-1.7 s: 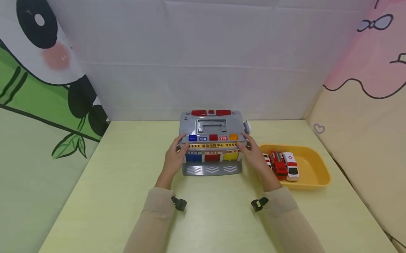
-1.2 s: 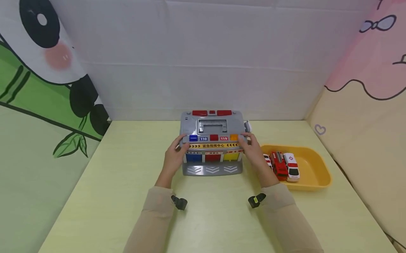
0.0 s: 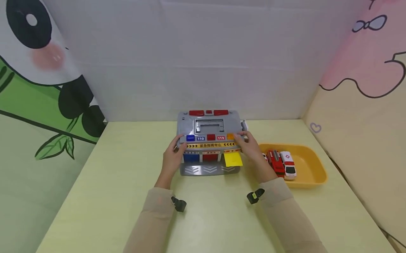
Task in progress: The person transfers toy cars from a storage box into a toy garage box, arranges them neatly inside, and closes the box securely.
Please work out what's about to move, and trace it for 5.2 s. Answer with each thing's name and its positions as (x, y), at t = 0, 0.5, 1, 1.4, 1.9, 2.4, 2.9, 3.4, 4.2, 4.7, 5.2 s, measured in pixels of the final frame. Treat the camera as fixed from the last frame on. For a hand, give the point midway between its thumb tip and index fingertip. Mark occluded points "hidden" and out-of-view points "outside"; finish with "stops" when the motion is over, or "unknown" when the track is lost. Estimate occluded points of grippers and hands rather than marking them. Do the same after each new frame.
right hand: (230, 134) (232, 136) (238, 137) (244, 138) (254, 138) (263, 140) (271, 142) (277, 146) (281, 151) (279, 157) (280, 160)

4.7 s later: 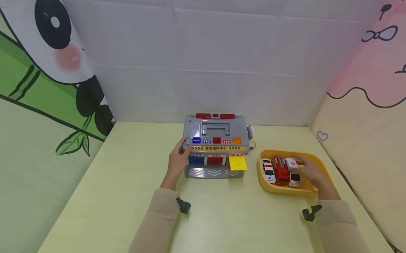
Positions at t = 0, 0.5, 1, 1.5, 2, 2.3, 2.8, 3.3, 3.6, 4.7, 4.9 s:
white toy ambulance: (293, 172) (293, 172) (293, 170) (293, 171) (293, 171) (294, 169) (297, 169) (296, 167) (290, 168) (268, 175) (264, 177)
right hand: (284, 162) (285, 165) (284, 165) (285, 166) (286, 166) (288, 165) (289, 164) (288, 162) (285, 163) (265, 169) (260, 170)

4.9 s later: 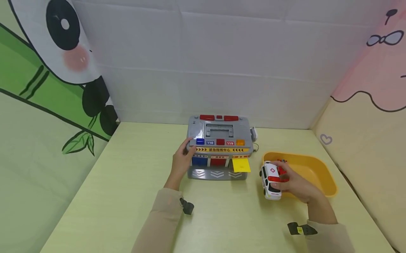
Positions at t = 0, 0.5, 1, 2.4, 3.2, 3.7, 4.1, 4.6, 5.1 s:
white toy ambulance: (271, 181) (263, 186) (256, 191) (240, 184) (239, 179) stops
right hand: (264, 173) (256, 178) (249, 182) (235, 174) (234, 169) (235, 167) (238, 171) (236, 176) (235, 175)

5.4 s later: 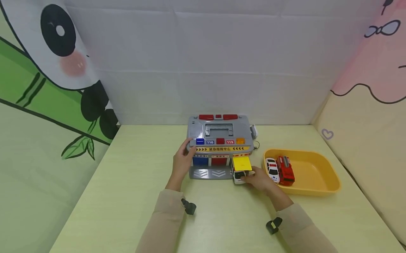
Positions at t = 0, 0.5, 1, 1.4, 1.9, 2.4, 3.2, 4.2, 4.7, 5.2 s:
right hand: (238, 173) (239, 170) (240, 167) (240, 166) (241, 162) (241, 161) (245, 150) (234, 148) stops

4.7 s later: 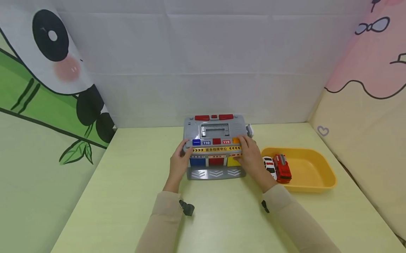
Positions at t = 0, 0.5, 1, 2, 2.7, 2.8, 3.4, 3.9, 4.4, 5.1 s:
right hand: (230, 147) (230, 147) (226, 148) (219, 140) (219, 139) (219, 139) (220, 139) (227, 139) (247, 143) (267, 151)

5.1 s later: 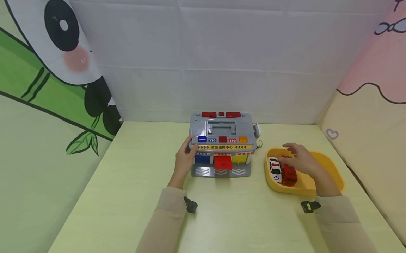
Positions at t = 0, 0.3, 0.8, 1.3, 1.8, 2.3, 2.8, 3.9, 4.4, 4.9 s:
red toy fire truck: (289, 173) (289, 173) (289, 173) (287, 171) (288, 171) (290, 169) (290, 165) (268, 173) (255, 177) (247, 179)
right hand: (274, 152) (279, 159) (283, 166) (283, 168) (282, 168) (285, 165) (287, 161) (264, 168) (251, 173) (242, 174)

